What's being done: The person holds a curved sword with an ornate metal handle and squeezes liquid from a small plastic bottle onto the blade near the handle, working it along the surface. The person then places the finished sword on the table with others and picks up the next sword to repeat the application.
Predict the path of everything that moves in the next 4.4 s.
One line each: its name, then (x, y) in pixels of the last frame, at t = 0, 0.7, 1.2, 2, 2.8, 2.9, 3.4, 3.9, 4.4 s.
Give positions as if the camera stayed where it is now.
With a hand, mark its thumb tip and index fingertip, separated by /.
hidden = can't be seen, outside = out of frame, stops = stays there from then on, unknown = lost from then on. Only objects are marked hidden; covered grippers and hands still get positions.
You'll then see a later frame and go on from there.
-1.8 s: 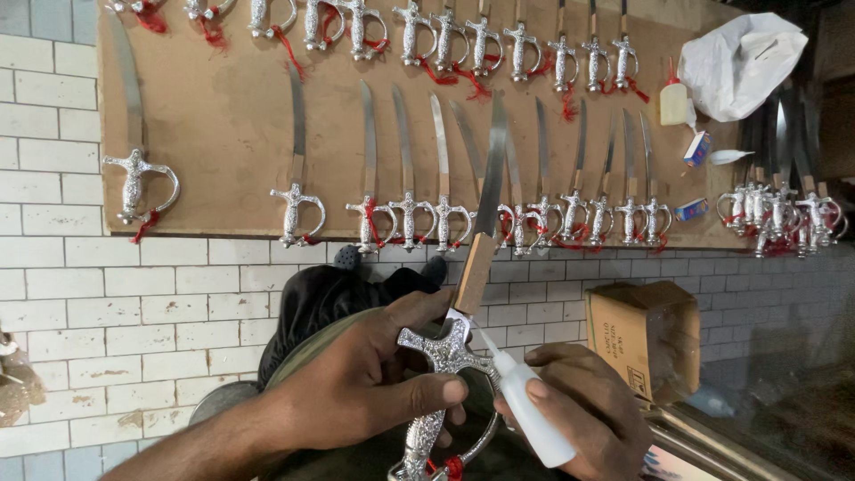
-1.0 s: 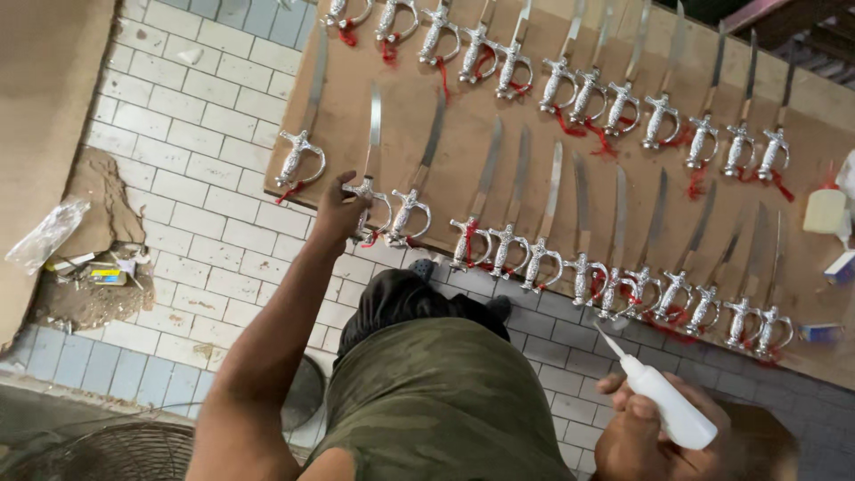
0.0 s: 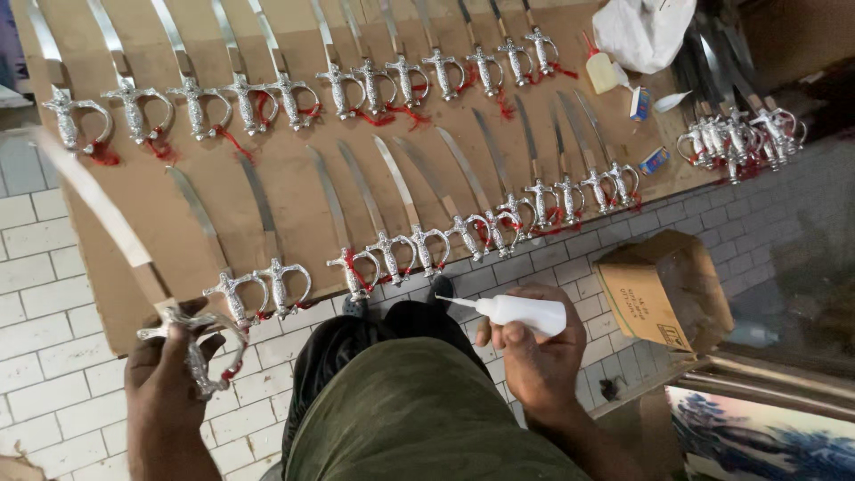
curved sword with ornate silver handle: (147, 281) (408, 321) (446, 360) (419, 347) (430, 380) (430, 381) (431, 357) (438, 344) (413, 325)
small white plastic squeeze bottle: (524, 314) (580, 336) (575, 391) (595, 375) (546, 379) (557, 377) (593, 344) (591, 341) (564, 348)
left hand: (180, 320)/(187, 298) (398, 375)/(404, 328) (435, 399)/(444, 364) (408, 394)/(401, 339) (417, 406)/(401, 354) (418, 407)/(397, 354) (425, 406)/(417, 339) (426, 373)/(438, 342) (394, 326)/(421, 344)
right hand: (513, 328)/(513, 300) (582, 367)/(576, 317) (541, 401)/(561, 352) (580, 400)/(590, 344) (515, 386)/(540, 347) (522, 381)/(549, 346) (593, 372)/(591, 325) (590, 366)/(591, 323) (573, 375)/(557, 324)

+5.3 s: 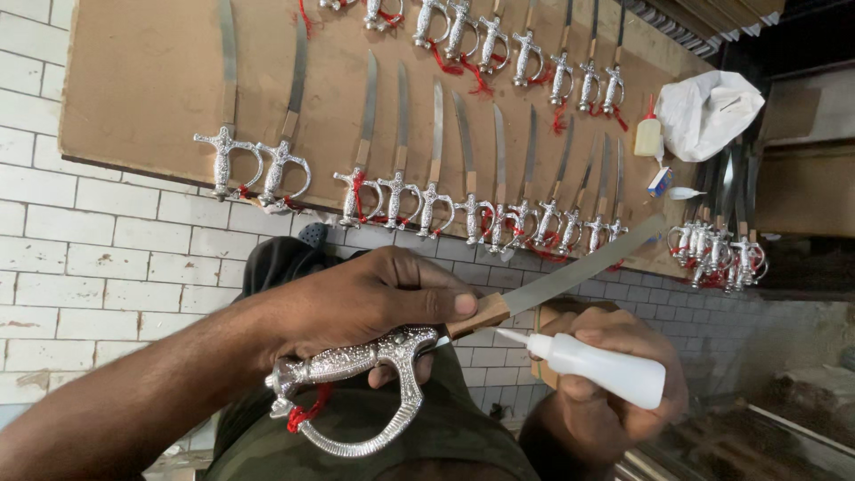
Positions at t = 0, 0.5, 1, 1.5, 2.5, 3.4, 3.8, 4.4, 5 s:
curved sword with ornate silver handle: (478, 315) (503, 324) (530, 321) (539, 339) (129, 54) (411, 80) hidden hidden hidden
curved sword with ornate silver handle: (617, 56) (617, 56) (617, 56) (617, 56) (617, 56) (617, 56) (617, 56) (641, 80) (641, 208)
small white plastic squeeze bottle: (601, 370) (675, 384) (647, 443) (569, 462) (623, 367) (713, 314) (791, 322) (830, 285) outside
left hand: (463, 301)/(479, 327) (476, 302)/(495, 326) (478, 379)/(510, 289) (495, 408)/(496, 285) (158, 100)/(127, 48) (579, 122)/(585, 101) (706, 84)/(699, 73) (725, 115)/(723, 104) (751, 239)/(741, 211)
right hand: (569, 376)/(590, 327) (661, 404)/(672, 357) (624, 463)/(662, 413) (512, 448)/(583, 430) (609, 378)/(608, 355) (719, 324)/(710, 305) (798, 332)/(788, 316) (840, 293)/(826, 279) outside

